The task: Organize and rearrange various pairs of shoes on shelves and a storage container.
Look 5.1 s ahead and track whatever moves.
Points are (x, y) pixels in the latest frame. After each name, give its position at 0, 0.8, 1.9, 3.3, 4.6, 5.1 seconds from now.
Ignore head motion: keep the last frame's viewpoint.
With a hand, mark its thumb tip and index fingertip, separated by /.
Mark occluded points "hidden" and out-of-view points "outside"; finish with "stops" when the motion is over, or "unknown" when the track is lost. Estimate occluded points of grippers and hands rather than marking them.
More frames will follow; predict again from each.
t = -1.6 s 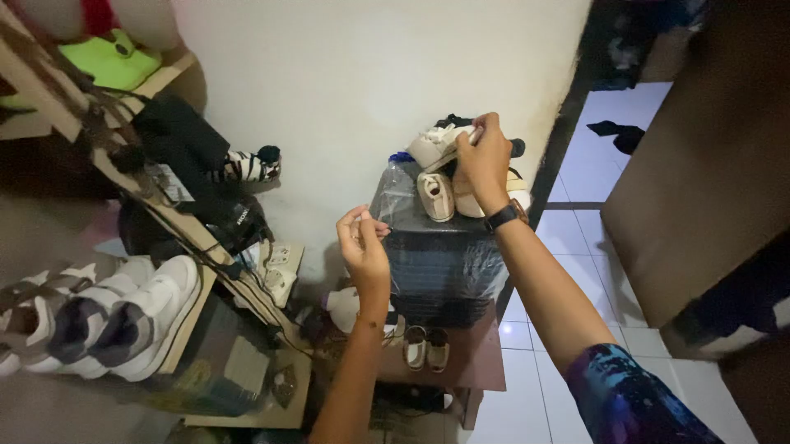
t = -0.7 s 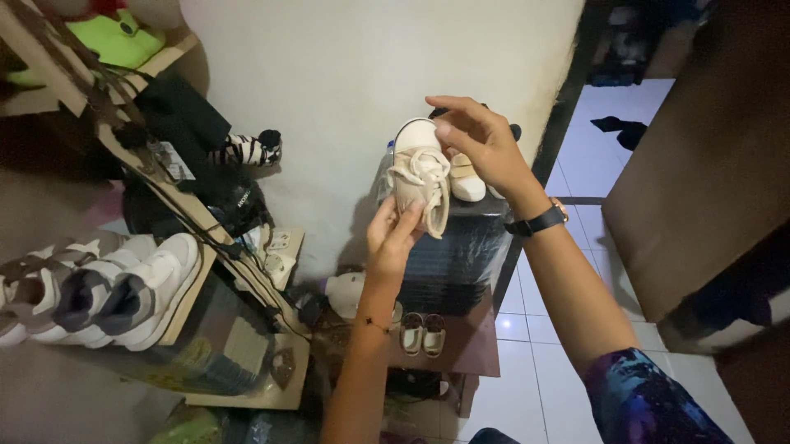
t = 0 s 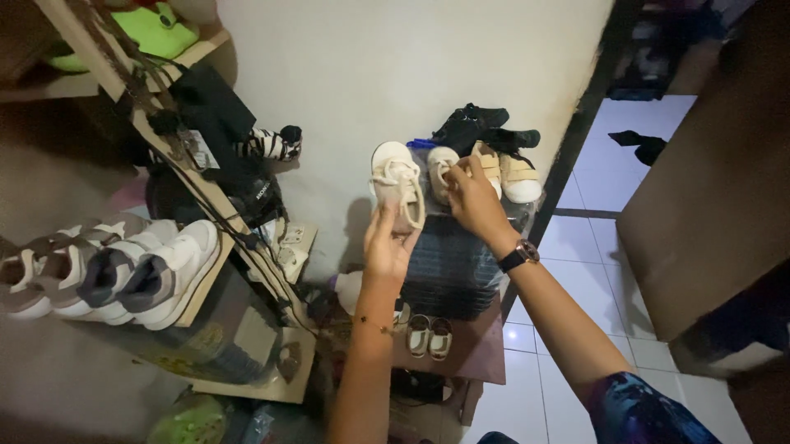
white lace-up baby shoe: (397, 183) (396, 212) (443, 324) (455, 358) stops
white lace-up baby shoe: (442, 171) (438, 205) (486, 317) (488, 354) (471, 357) (471, 357)
small black lace-up shoe: (511, 139) (511, 139) (511, 139) (511, 139) (511, 139) (490, 125)
left hand: (390, 207)/(393, 195) (391, 233)/(411, 221) (427, 337)/(452, 337) (429, 401)/(435, 408) (391, 284)/(402, 281) (352, 242)/(371, 241)
right hand: (447, 191)/(448, 179) (439, 264)/(437, 245) (463, 370)/(461, 356) (482, 391)/(482, 371) (543, 196)/(559, 189) (501, 133)/(510, 129)

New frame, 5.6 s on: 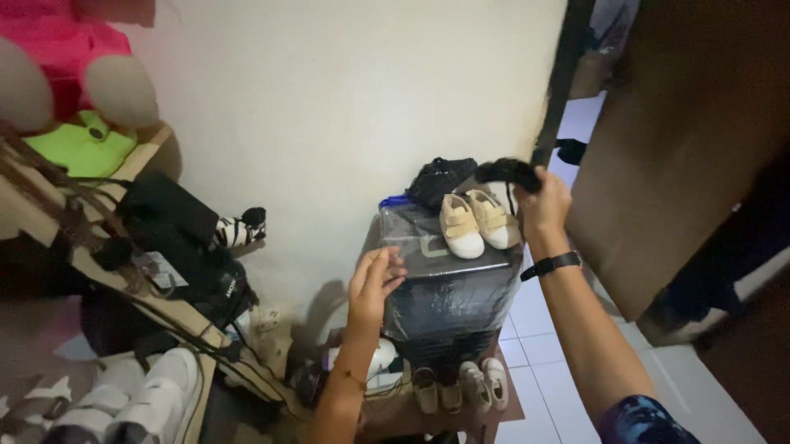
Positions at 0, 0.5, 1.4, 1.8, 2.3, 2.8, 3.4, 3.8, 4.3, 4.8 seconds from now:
small black lace-up shoe: (509, 174) (415, 230) (384, 252) (389, 270) (409, 275) (424, 272) (477, 215) (553, 207) (483, 222) (427, 219)
small black lace-up shoe: (439, 179) (439, 179) (439, 179) (439, 179) (439, 179) (439, 179) (439, 179) (462, 185) (409, 178) (384, 221)
left hand: (381, 254)/(396, 252) (438, 267)/(414, 227) (375, 280)/(351, 241) (368, 289)/(366, 251) (391, 293)/(384, 262) (406, 299)/(406, 260) (437, 217)/(433, 203) (434, 204)/(431, 189) (407, 210)/(395, 205) (410, 233)/(400, 226)
right hand: (541, 170)/(536, 172) (466, 256)/(462, 236) (410, 269)/(413, 245) (400, 287)/(413, 228) (413, 255)/(422, 245) (425, 277)/(429, 247) (481, 239)/(492, 209) (560, 222)/(572, 206) (493, 234)/(498, 218) (428, 234)/(443, 228)

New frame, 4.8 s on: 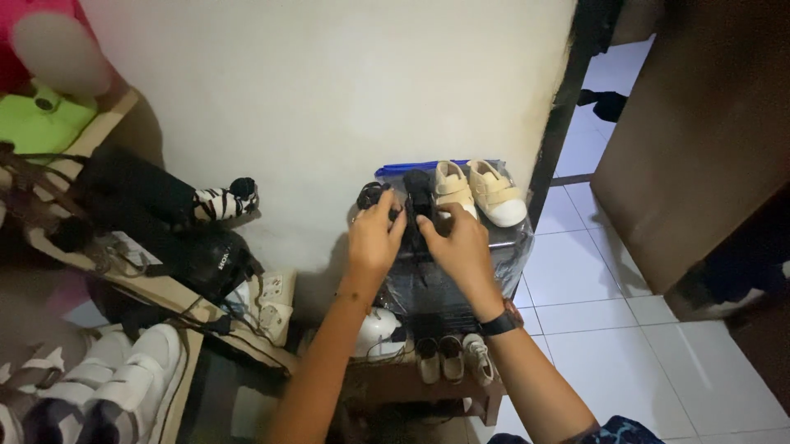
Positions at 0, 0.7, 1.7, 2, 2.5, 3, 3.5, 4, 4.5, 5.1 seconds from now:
small black lace-up shoe: (374, 201) (396, 183) (398, 180) (402, 178) (405, 176) (414, 177) (413, 201) stops
beige velcro shoe with white toe: (453, 189) (453, 174) (478, 141) (476, 163) (473, 198) stops
beige velcro shoe with white toe: (496, 194) (502, 189) (516, 170) (516, 195) (496, 196) (500, 184) (513, 203) stops
left hand: (403, 214)/(393, 207) (423, 209)/(401, 201) (429, 225)/(419, 192) (435, 223)/(421, 190) (439, 221)/(423, 185) (471, 206)/(468, 190) (453, 216)/(414, 191) (327, 389)/(307, 390) outside outside
right hand: (420, 218)/(440, 210) (445, 186)/(448, 177) (516, 145)/(517, 131) (496, 173)/(528, 176) (494, 187)/(504, 186) (497, 196)/(499, 182) (513, 191)/(517, 181) (402, 287)/(401, 278) outside/(412, 441) outside

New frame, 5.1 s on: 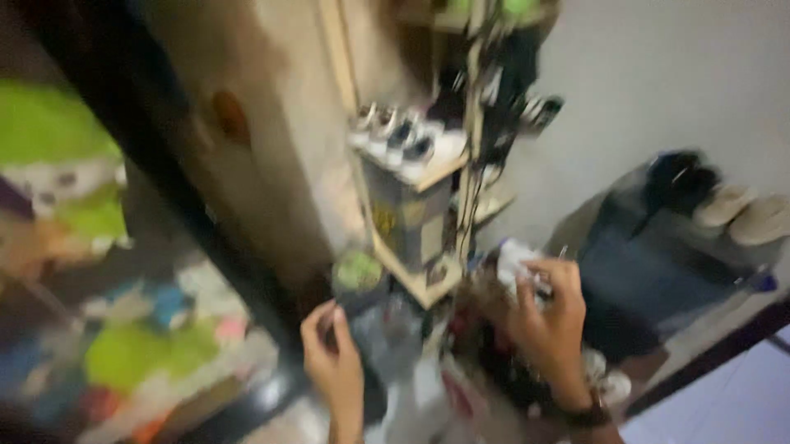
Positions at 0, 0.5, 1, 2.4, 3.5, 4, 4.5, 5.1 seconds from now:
black and white sneaker with orange laces: hidden hidden outside outside (482, 171) (482, 187) (497, 228) (512, 226)
left hand: (339, 313)/(332, 307) (337, 263)/(332, 252) unknown
right hand: (523, 279)/(529, 265) (583, 218)/(592, 204) (579, 131)/(590, 118) outside (502, 156)/(510, 122) (505, 155)/(522, 138) (530, 179)/(544, 169) (522, 195)/(525, 189)

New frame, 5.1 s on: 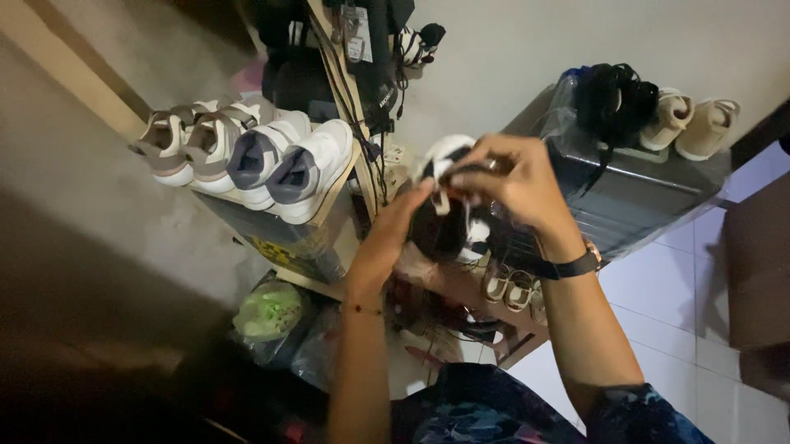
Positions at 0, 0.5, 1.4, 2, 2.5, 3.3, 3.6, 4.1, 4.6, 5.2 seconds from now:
black and white sneaker with orange laces: (444, 197) (447, 141) (438, 88) (416, 145) (445, 138) (397, 97) (396, 89) (386, 103) (421, 132) (442, 162)
left hand: (420, 193)/(436, 186) (443, 167)/(431, 143) (430, 128)/(420, 101) (401, 143)/(388, 112) (436, 120)/(427, 73) (347, 52)/(396, 18) (343, 62)/(402, 22) (326, 87)/(377, 55) (397, 83)/(327, 9) (452, 150)/(466, 79)
right hand: (464, 181)/(466, 172) (468, 149)/(482, 131) (465, 149)/(460, 114) (493, 172)/(524, 113) (499, 93)/(486, 81) (477, 111)/(474, 88) (452, 128)/(430, 88) (412, 133)/(388, 103) (486, 129)/(431, 105) (519, 157)/(444, 152)

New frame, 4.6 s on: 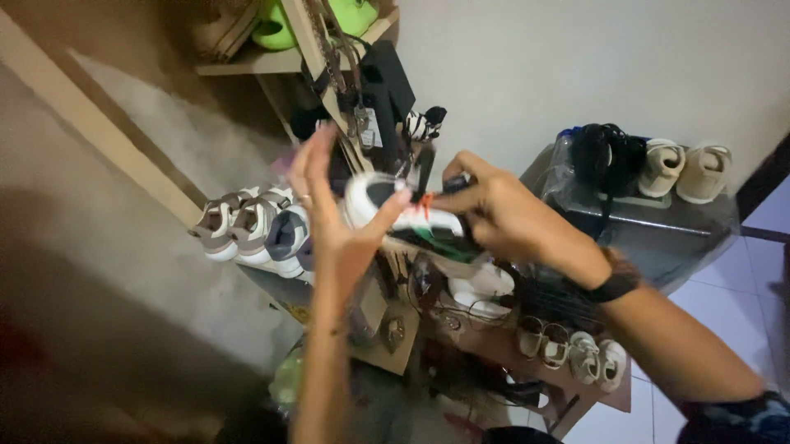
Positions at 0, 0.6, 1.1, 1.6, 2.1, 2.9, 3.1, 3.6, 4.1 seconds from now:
black and white sneaker with orange laces: (417, 217) (434, 242) (440, 243) (441, 232) (435, 224) (432, 236) (427, 232) (430, 235) (423, 239)
left hand: (390, 186)/(334, 140) (436, 234)/(440, 180) (411, 244)/(442, 208) (417, 238)/(442, 205) (424, 238)/(419, 188) (422, 257)/(417, 221) (430, 255)/(410, 219) (412, 243)/(413, 224) (405, 253)/(408, 228)
right hand: (472, 208)/(423, 195) (503, 229)/(438, 232) (494, 233)/(443, 231) (475, 217)/(445, 211) (442, 234)/(450, 227) (438, 240)/(440, 234) (436, 238)/(437, 230) stops

